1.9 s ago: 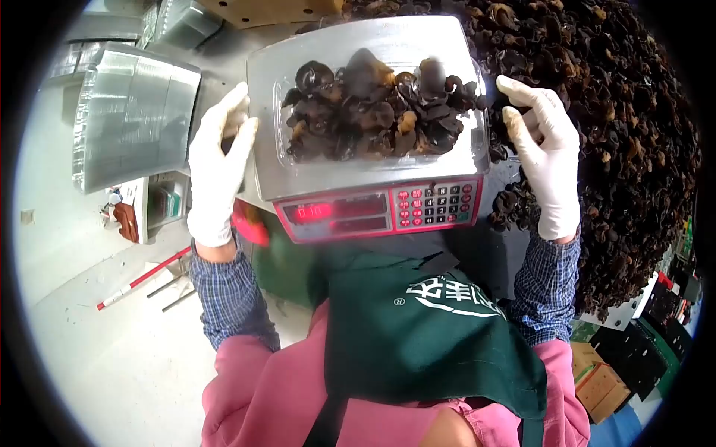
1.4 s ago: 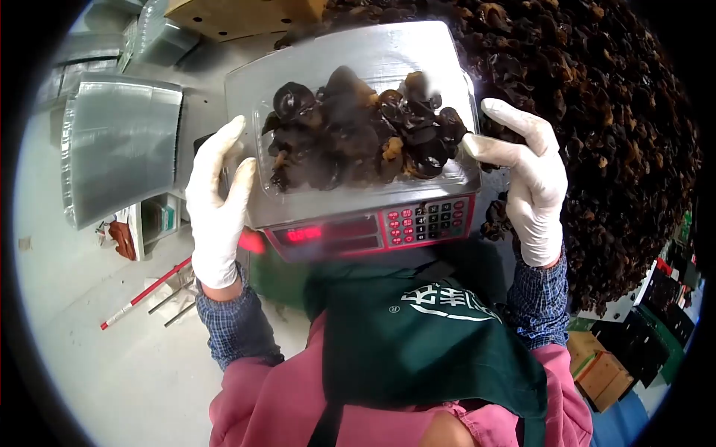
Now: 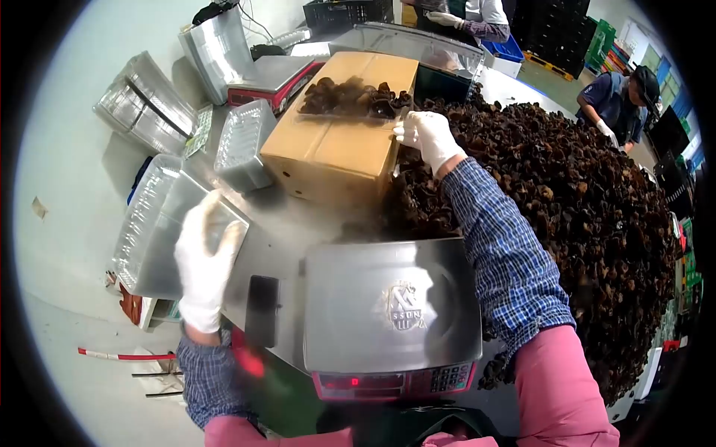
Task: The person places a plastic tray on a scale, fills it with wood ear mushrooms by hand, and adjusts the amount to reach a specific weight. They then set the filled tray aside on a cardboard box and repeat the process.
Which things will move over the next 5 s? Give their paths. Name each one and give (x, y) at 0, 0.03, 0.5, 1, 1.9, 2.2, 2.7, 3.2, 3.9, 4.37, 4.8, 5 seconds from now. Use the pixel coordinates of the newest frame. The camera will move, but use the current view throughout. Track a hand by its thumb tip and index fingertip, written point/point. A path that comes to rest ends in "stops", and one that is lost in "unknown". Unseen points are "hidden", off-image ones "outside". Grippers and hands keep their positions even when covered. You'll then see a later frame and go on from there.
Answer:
clear plastic tray of wood ear mushrooms: (354, 103) (367, 91) (367, 91) hidden hidden hidden hidden hidden hidden hidden hidden hidden
left hand: (230, 227)/(216, 193) (205, 230)/(190, 200) (137, 248)/(139, 250) (137, 227)/(127, 222) (477, 414)/(503, 384) (480, 411)/(501, 372) (480, 413)/(497, 369) (481, 411)/(496, 369) (480, 412)/(494, 367) (480, 411)/(497, 368) (479, 414)/(496, 372) (480, 414)/(492, 373)
right hand: (408, 110)/(400, 115) (411, 107)/(402, 113) (534, 236)/(526, 223) (593, 375)/(591, 362) (490, 406)/(497, 392) (534, 381)/(555, 364) (529, 372)/(539, 362) (518, 364)/(518, 359) (523, 394)/(534, 378) (529, 377)/(532, 365) (509, 310)/(511, 297) (471, 296)/(479, 270)

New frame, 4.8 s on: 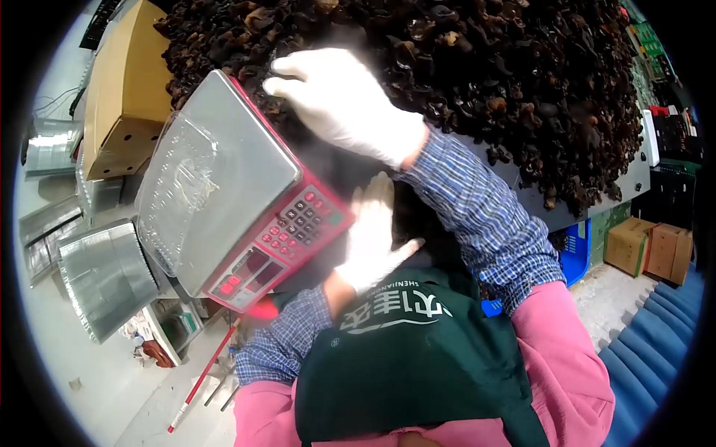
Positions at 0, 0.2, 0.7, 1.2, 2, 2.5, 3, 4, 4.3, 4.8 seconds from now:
handful of wood ear mushrooms: hidden hidden hidden hidden hidden hidden (415, 224) (430, 151) (207, 151) (209, 196)
left hand: (418, 243)/(387, 180) (418, 242)/(386, 183) (412, 236)/(407, 192) (408, 232)/(408, 195) (431, 227)/(398, 163) (425, 249)/(417, 188) (423, 247)/(402, 187) (425, 181)/(422, 124) (208, 192)/(154, 150) (194, 236)/(161, 200)
right hand: (293, 99)/(274, 85) (276, 117)/(253, 88) (422, 176)/(405, 148) (374, 142)/(361, 115) (480, 152)/(487, 125) (508, 175)/(509, 157) (427, 247)/(422, 194) (426, 172)/(427, 115) (213, 172)/(147, 142) (203, 200)/(157, 182)

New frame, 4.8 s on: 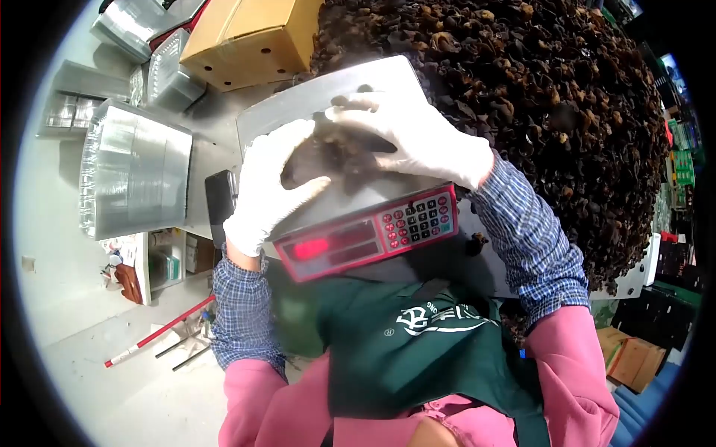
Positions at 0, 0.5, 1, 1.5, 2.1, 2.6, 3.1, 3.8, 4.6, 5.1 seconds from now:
handful of wood ear mushrooms: (339, 154) (350, 149) (362, 140) (348, 146) stops
left hand: (319, 182)/(309, 128) (303, 173)/(283, 118) (336, 150)/(343, 118) (443, 252)/(460, 201) (400, 280)/(417, 262) (338, 230)/(352, 198) (293, 143)/(290, 118) (274, 168)/(263, 134) (330, 147)/(329, 141) (282, 138)/(283, 135)
right hand: (364, 154)/(333, 109) (417, 123)/(399, 89) (435, 151)/(418, 124) (501, 197)/(448, 184) (554, 288)/(564, 273) (491, 225)/(490, 207) (473, 193)/(468, 180) (378, 135)/(368, 105) (503, 164)/(502, 143) (520, 179)/(518, 161)

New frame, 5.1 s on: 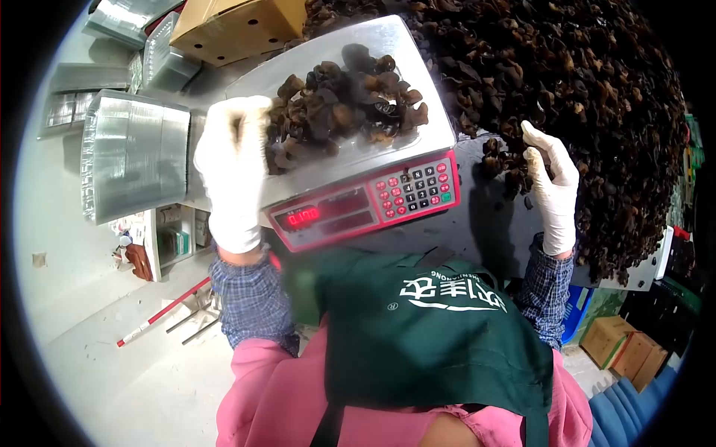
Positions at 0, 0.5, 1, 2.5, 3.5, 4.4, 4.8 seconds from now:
left hand: (256, 107)/(259, 104) (230, 247)/(221, 258) (239, 209)/(238, 208) (257, 196)/(260, 192) (269, 195)/(268, 190) (240, 216)/(235, 210) (226, 215)/(223, 212)
right hand: (528, 149)/(526, 128) (537, 156)/(536, 137) (501, 108)/(508, 78) (500, 199)/(502, 174) (495, 214)/(492, 195) (259, 158)/(263, 111) (435, 52)/(437, 23)

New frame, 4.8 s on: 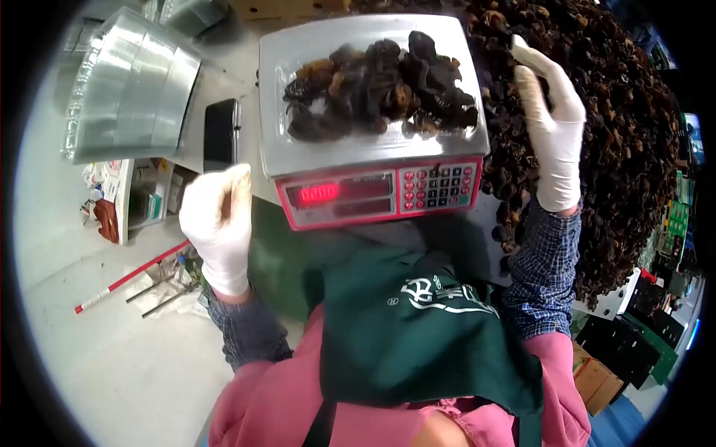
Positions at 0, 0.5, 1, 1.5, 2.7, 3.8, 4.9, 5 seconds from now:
clear plastic tray: (380, 92) (380, 92) (376, 97) (375, 94) outside stops
handful of wood ear mushrooms: (378, 88) (378, 88) (376, 92) (374, 91) outside stops
left hand: (241, 175)/(240, 170) (263, 138)/(252, 118) (269, 132)/(260, 108) (285, 120)/(283, 107) (81, 112)/(79, 116) (74, 112)/(69, 121) (487, 259)/(505, 244) (484, 263)/(516, 230)
right hand: (513, 69)/(518, 45) (517, 112)/(506, 99) (493, 112)/(483, 106) (475, 109)/(470, 110) outside (587, 245)/(580, 227) (514, 269)/(529, 260) (512, 269)/(528, 256)

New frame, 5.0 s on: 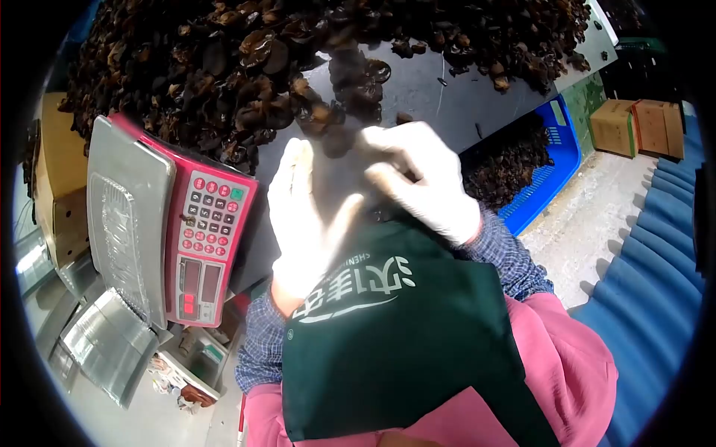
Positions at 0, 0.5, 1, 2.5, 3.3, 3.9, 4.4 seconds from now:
left hand: (348, 197)/(306, 145) (334, 186)/(282, 139) (343, 195)/(289, 147) (337, 193)/(265, 159) (337, 192)/(260, 152) (336, 192)/(276, 161) (357, 183)/(264, 137)
right hand: (372, 174)/(371, 139) (378, 196)/(364, 177) (391, 125)/(400, 70) (255, 142)/(233, 119) (300, 109)/(272, 111) (273, 156)/(261, 148) (342, 132)/(316, 93)

